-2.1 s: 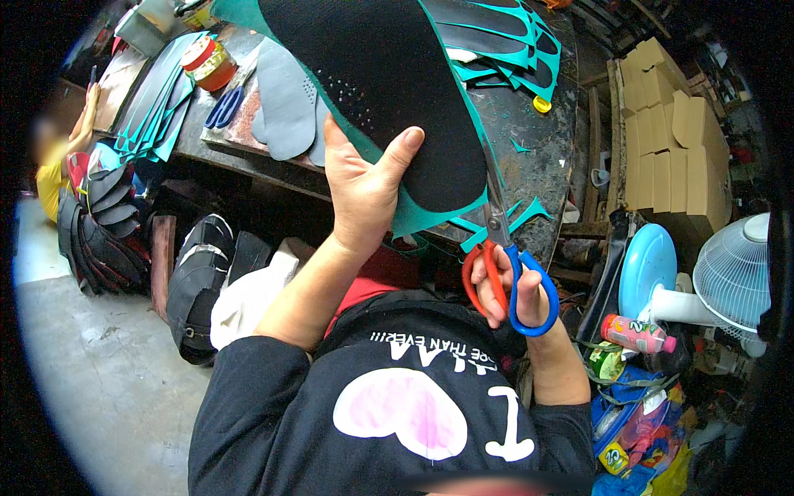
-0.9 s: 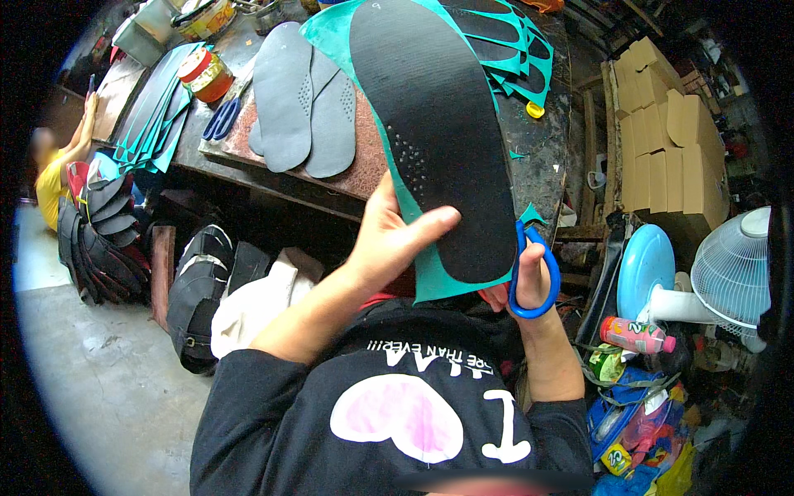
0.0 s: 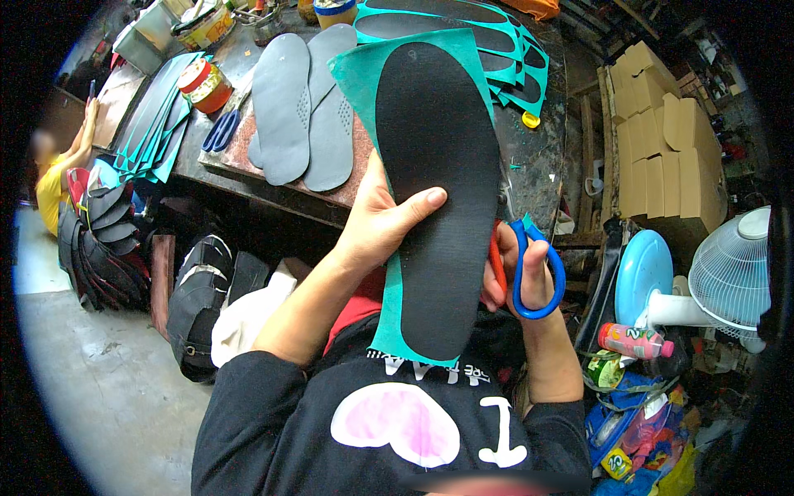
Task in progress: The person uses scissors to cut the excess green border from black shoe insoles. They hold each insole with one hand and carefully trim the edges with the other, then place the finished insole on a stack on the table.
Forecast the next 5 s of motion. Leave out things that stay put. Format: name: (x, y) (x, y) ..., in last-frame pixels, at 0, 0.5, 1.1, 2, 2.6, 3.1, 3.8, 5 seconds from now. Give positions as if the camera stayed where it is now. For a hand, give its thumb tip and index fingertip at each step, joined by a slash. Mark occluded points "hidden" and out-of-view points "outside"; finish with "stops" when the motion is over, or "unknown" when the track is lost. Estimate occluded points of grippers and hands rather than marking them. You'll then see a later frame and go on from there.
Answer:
scissors with red and blue handles: (511, 221) (522, 206) (522, 211) (524, 230) (501, 228) (490, 224) (495, 235) (496, 230)
black insole with green border: (443, 192) (449, 191) (423, 211) (390, 236) (361, 116) (340, 126) (357, 111) (413, 160)
left hand: (446, 193)/(413, 130) (446, 166)/(441, 140) (429, 191)/(432, 170) (391, 228)/(405, 201) (415, 194)/(406, 123) (424, 175)/(426, 159) (419, 180)/(423, 163) (396, 211)/(395, 116)
right hand: (549, 250)/(465, 242) (569, 234)/(470, 227) (569, 236)/(490, 245) (564, 254)/(516, 273) (525, 270)/(487, 260) (539, 258)/(455, 263) (540, 265)/(479, 280) (533, 258)/(478, 270)

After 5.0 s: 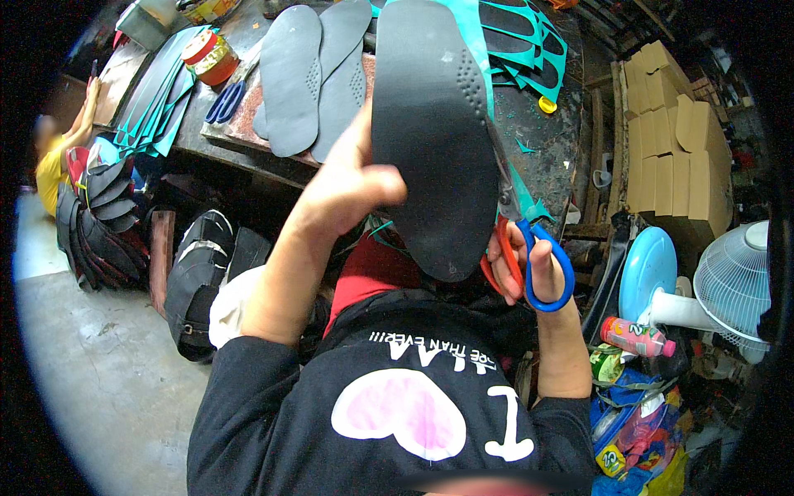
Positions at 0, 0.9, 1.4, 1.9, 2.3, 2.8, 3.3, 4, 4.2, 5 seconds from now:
scissors with red and blue handles: (512, 213) (520, 217) (507, 208) (525, 196) (525, 199) (540, 204) (550, 176) (537, 205) (534, 204) (512, 199)
black insole with green border: (432, 134) (443, 163) (430, 153) (464, 170) (461, 161) (482, 183) (463, 188) (389, 197) (390, 208) (352, 155)
left hand: (413, 186)/(412, 88) (454, 172)/(417, 103) (424, 116)/(417, 76) (458, 111)/(459, 93) (455, 95)/(455, 81) (475, 106)/(478, 99) (487, 93)/(492, 94) (457, 136)/(461, 132) (457, 158)/(455, 150) (464, 147)/(472, 160)
right hand: (551, 244)/(490, 254) (557, 240)/(472, 226) (551, 245)/(490, 253) (554, 231)/(482, 220) (552, 233)/(478, 216) (561, 220)/(497, 189) (603, 206)/(494, 200) (590, 236)/(518, 255) (585, 239)/(510, 254) (547, 239)/(477, 226)

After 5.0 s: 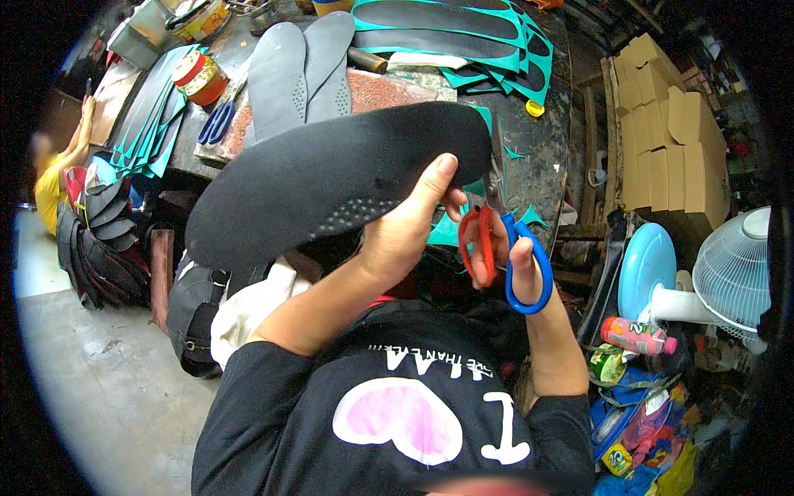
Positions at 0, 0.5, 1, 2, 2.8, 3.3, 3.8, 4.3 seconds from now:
scissors with red and blue handles: (499, 208) (502, 212) (488, 228) (571, 214) (559, 217) (476, 258) (483, 239) (486, 240)
black insole with green border: (337, 174) (346, 134) (333, 99) (276, 99) stops
black insole with green border: (437, 19) (437, 19) (437, 19) (433, 14) (326, 95) (332, 96) (393, 137) (399, 156)
black insole with green border: hidden hidden hidden outside (413, 105) (429, 68) (466, 122) (479, 128)
left hand: (448, 160)/(458, 171) (433, 148)/(441, 156) (431, 166)/(426, 169) (456, 33)/(456, 23) (286, 94)/(307, 83) (347, 116)/(329, 83) (391, 156)/(372, 116) (409, 162)/(392, 120)
right hand: (533, 247)/(467, 237) (546, 250)/(478, 259) (524, 260)/(480, 277) (604, 247)/(536, 253) (597, 255)/(523, 250) (507, 282)/(462, 291) (525, 257)/(461, 280) (528, 248)/(452, 268)

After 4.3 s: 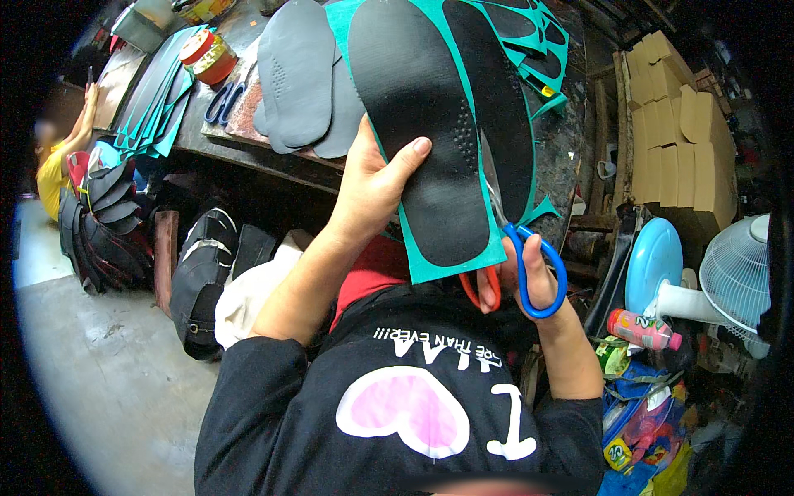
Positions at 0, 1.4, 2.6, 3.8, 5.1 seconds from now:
scissors with red and blue handles: (502, 223) (507, 99) (502, 237) (517, 245) (510, 230)
black insole with green border: (422, 130) (449, 168) (354, 92) (428, 125) (443, 151)
black insole with green border: (499, 109) (518, 156) stops
left hand: (428, 139)/(410, 98) (456, 203)/(464, 176) (425, 153)/(393, 103) (472, 206)/(467, 165) (433, 131)/(399, 76)
right hand: (545, 232)/(466, 250) (533, 96)/(483, 137) (542, 284)/(479, 258) (557, 275)/(471, 264) (550, 259)/(486, 269)

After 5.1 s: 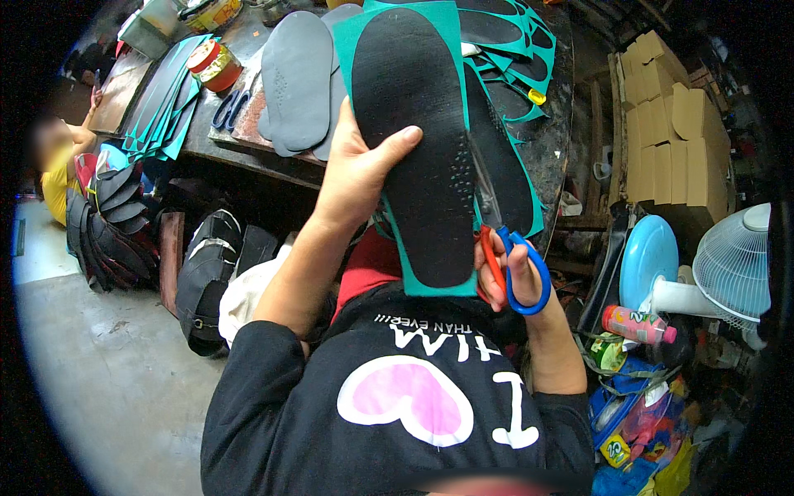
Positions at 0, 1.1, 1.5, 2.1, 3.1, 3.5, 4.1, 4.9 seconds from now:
scissors with red and blue handles: (494, 223) (527, 181) (526, 170) (515, 180) (498, 206) (490, 202) (492, 217) (493, 218)
black insole with green border: (422, 149) (462, 191) (441, 200) (398, 212) (307, 148) (327, 126) (328, 108) (346, 113)
left hand: (418, 133)/(389, 85) (449, 134)/(450, 118) (444, 141)/(446, 122) (421, 162)/(427, 148) (413, 182)/(395, 114) (405, 144)/(397, 122) (407, 153)/(400, 125) (420, 165)/(413, 135)
right hand: (530, 247)/(474, 262) (566, 195)/(481, 169) (569, 200)/(486, 201) (563, 201)/(485, 222) (524, 236)/(486, 245) (539, 227)/(467, 242) (533, 239)/(476, 262) (534, 248)/(471, 254)

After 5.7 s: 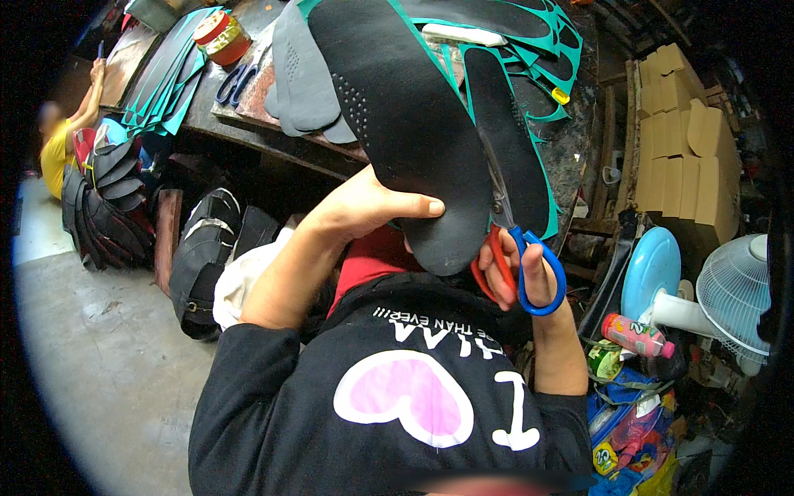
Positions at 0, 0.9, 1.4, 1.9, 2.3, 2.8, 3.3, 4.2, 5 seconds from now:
scissors with red and blue handles: (505, 219) (508, 210) (519, 214) (517, 189) (539, 180) (543, 191) (543, 230) (548, 256) (533, 238)
black insole with green border: (407, 118) (437, 151) (460, 183) (457, 169) (455, 190) (438, 202) (420, 211) (418, 220) (421, 154)
left hand: (443, 214)/(450, 169) (395, 137)/(407, 73) (467, 152)/(433, 96) (446, 85)/(458, 84) (484, 96)/(487, 100) (495, 128)/(493, 128) (489, 170)/(480, 163) (477, 173)/(472, 172) (491, 193)/(500, 192)
right hand: (544, 247)/(482, 263) (536, 239)/(487, 257) (543, 238)/(471, 213) (556, 217)/(488, 226) (588, 213)/(493, 214) (596, 233)/(496, 226) (591, 272)/(510, 265) (582, 290)/(530, 299) (566, 282)/(490, 263)

